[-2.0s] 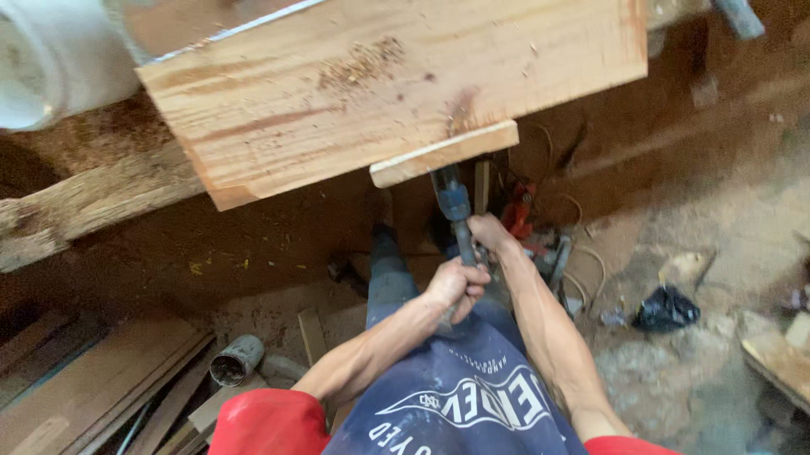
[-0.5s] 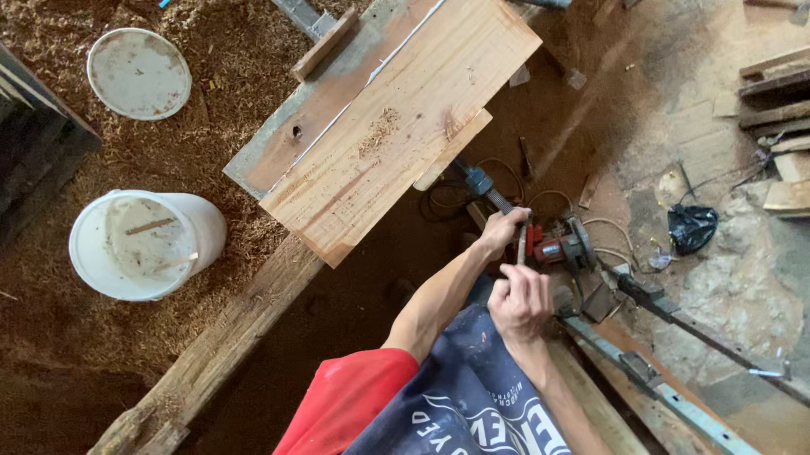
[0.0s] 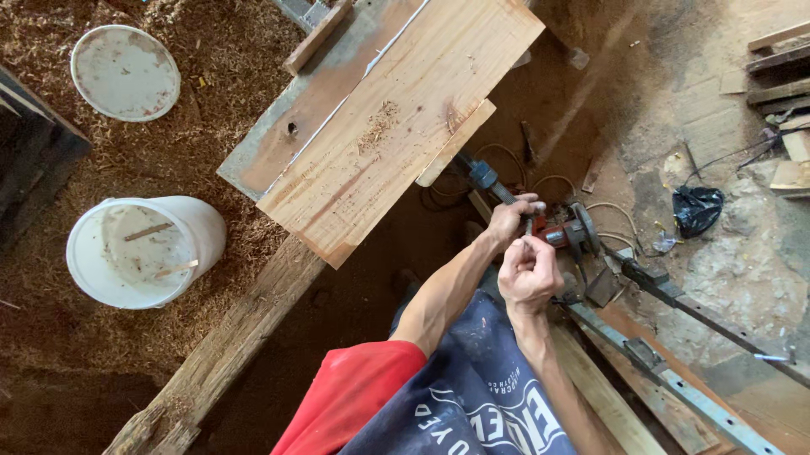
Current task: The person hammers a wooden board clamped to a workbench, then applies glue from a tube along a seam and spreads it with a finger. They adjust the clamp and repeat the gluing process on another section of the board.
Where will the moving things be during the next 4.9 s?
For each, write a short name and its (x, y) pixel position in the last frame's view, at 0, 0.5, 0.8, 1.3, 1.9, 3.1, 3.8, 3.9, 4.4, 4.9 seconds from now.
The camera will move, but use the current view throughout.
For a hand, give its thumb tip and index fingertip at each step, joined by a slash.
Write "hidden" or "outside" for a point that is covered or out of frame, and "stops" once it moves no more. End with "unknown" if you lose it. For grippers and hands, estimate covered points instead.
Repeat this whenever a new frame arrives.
metal clamp screw handle: (528, 233) (555, 222) (562, 223) (566, 224) (519, 206) hidden hidden hidden hidden hidden
small white glue bottle: hidden hidden hidden hidden hidden outside (460, 98) (461, 127) (404, 159) (403, 163)
small white bottle cap: hidden hidden hidden hidden hidden hidden hidden hidden (395, 158) (377, 156)
left hand: (533, 206)/(538, 197) (567, 207)/(552, 208) (566, 214)/(553, 209) (565, 208)/(550, 210) (444, 216)/(452, 226) (423, 151)/(413, 149) (449, 135)/(431, 111) (451, 140)/(437, 118) (406, 163)/(397, 154) (382, 155)/(383, 150)
right hand: (521, 241)/(524, 242) (559, 218)/(555, 238) (563, 220)/(559, 241) (583, 202)/(580, 223) (487, 219)/(496, 213) outside (485, 86)/(493, 84) (456, 129)/(458, 122) (410, 162)/(403, 150) (407, 166)/(405, 167)

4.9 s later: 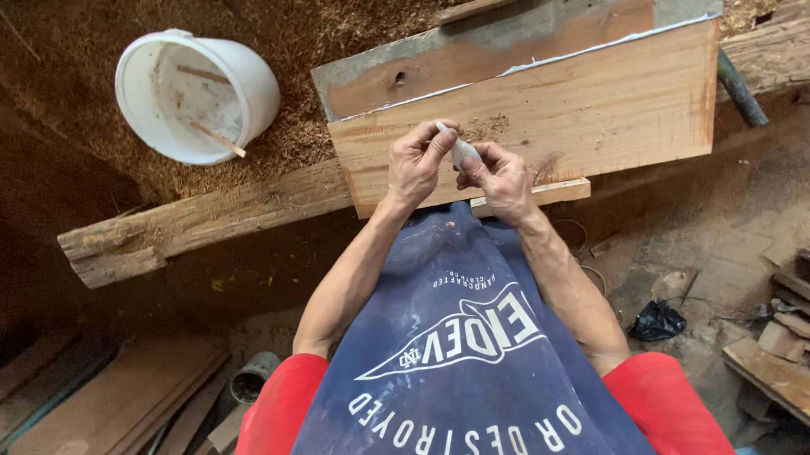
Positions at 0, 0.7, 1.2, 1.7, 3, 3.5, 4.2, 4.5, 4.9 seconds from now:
small white glue bottle: (463, 152) (488, 131) (487, 117) (483, 113) (481, 111) (483, 112) (419, 165) (391, 178) (367, 199)
small white bottle cap: (443, 129) (412, 108) (382, 158) (385, 165) (381, 172) (382, 173) (386, 144) (373, 164) (355, 178)
left hand: (450, 133)/(452, 124) (417, 107)/(417, 91) (381, 154)/(382, 144) (382, 160)/(386, 153) (378, 167)/(383, 161) (378, 170)/(382, 164) (362, 156)/(370, 139) (351, 179)/(359, 169) (321, 199)/(334, 191)
right hand: (467, 159)/(461, 153) (491, 135)/(487, 138) (490, 114)/(484, 126) (485, 110)/(476, 120) (484, 108)/(473, 111) (487, 110)/(475, 112) (411, 182)/(413, 170) (379, 194)/(380, 184) (350, 209)/(349, 204)

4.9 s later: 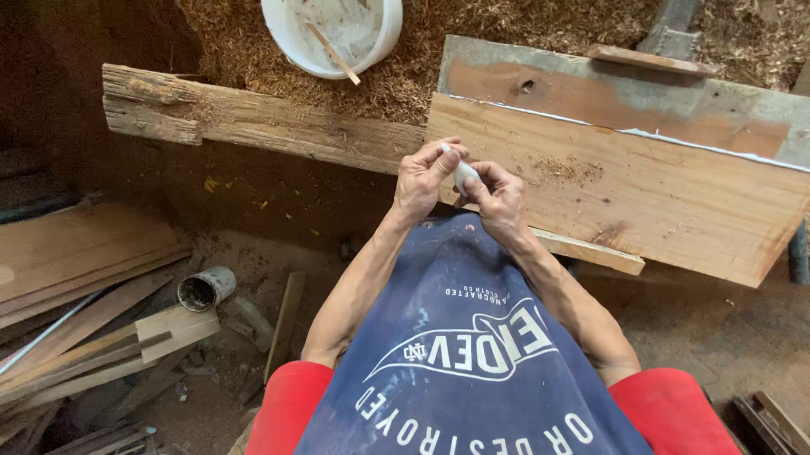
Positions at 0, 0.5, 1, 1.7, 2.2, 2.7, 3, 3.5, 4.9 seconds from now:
small white glue bottle: (464, 174) (401, 134) (404, 91) (450, 67) stops
small white bottle cap: (447, 149) (400, 128) (427, 93) (463, 46) stops
left hand: (455, 154)/(463, 152) (401, 132)/(398, 108) (337, 75)/(319, 64) (290, 43)/(275, 32) (390, 133)/(386, 132) (464, 150)/(449, 144) stops
right hand: (467, 177)/(463, 171) (406, 145)/(406, 134) (408, 86)/(409, 83) (426, 120)/(438, 100) (635, 146)/(674, 111) (676, 160)/(733, 123) (747, 173)/(808, 139) outside (556, 119)/(573, 76)

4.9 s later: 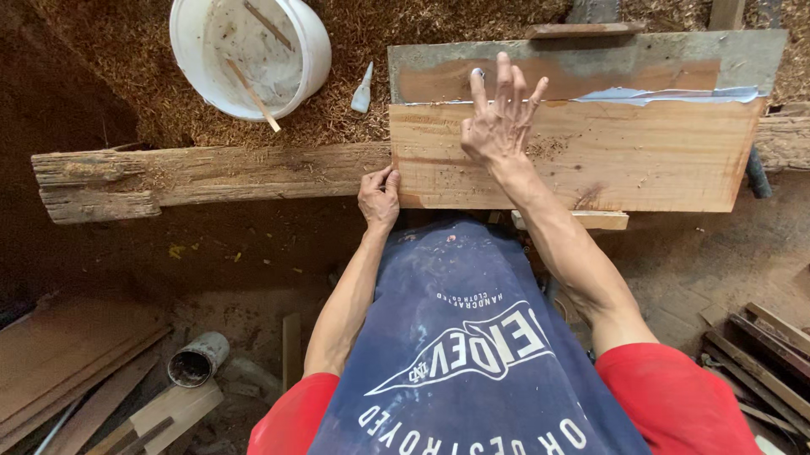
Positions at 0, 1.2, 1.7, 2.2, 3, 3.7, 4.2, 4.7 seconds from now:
left hand: (396, 171)/(390, 166) (404, 172)/(396, 166) (416, 176)/(403, 162) (435, 184)/(427, 172) (430, 189)/(420, 178) (430, 187)/(421, 177) (421, 184)/(411, 177) (385, 207)/(375, 201)
right hand: (477, 121)/(480, 79) (640, 123)/(667, 81) (574, 129)/(572, 96) (534, 126)/(558, 84) (457, 132)/(450, 96) (481, 125)/(498, 76) (464, 144)/(469, 119) (327, 187)/(314, 173)

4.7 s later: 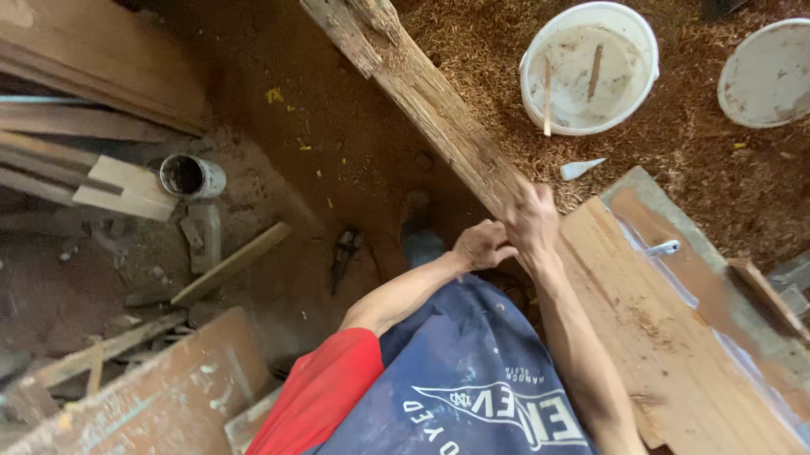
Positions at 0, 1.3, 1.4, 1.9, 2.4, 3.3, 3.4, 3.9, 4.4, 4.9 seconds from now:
pinch of wood shavings: hidden (678, 245) (746, 283) (763, 291) (766, 287) (760, 286) (759, 285) (759, 286) (761, 287) (746, 282)
left hand: (516, 250)/(512, 237) (471, 202)/(474, 189) (505, 216)/(508, 202) (582, 260)/(583, 238) (578, 261)/(578, 239) stops
right hand: (511, 196)/(516, 178) (643, 235)/(640, 234) (709, 271)/(712, 269) (701, 288)/(718, 278) (666, 274)/(718, 276) (678, 277)/(712, 281) (679, 274)/(717, 279) (666, 272)/(708, 276) (660, 273)/(697, 276) (678, 295)/(707, 275)

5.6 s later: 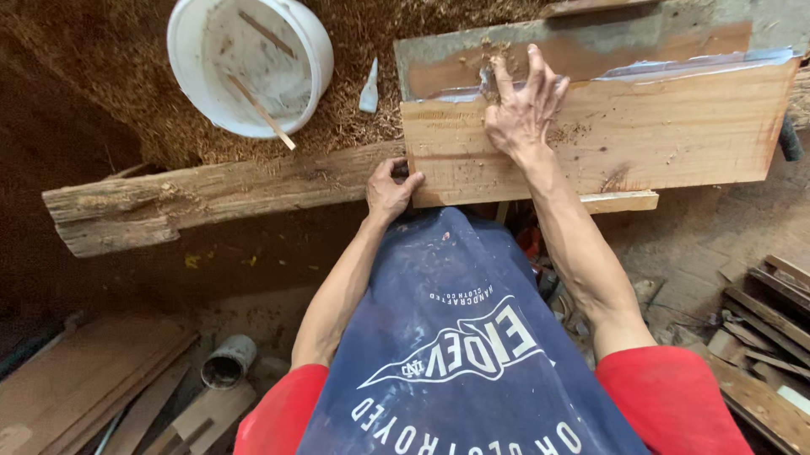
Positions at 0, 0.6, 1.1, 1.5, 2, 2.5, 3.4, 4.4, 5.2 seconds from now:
left hand: (422, 176)/(405, 163) (425, 180)/(408, 167) (423, 181)/(407, 167) (424, 182)/(407, 168) (423, 182)/(406, 169) (421, 179)/(405, 166) (422, 179)/(406, 165) (413, 172)/(403, 157) (446, 164)/(425, 147)
right hand: (503, 107)/(501, 64) (504, 119)/(496, 90) (511, 136)/(507, 107) (545, 125)/(565, 87) (486, 132)/(489, 98) (484, 117)/(491, 77) (480, 143)/(485, 137) (422, 164)/(449, 122) (520, 140)/(548, 101)

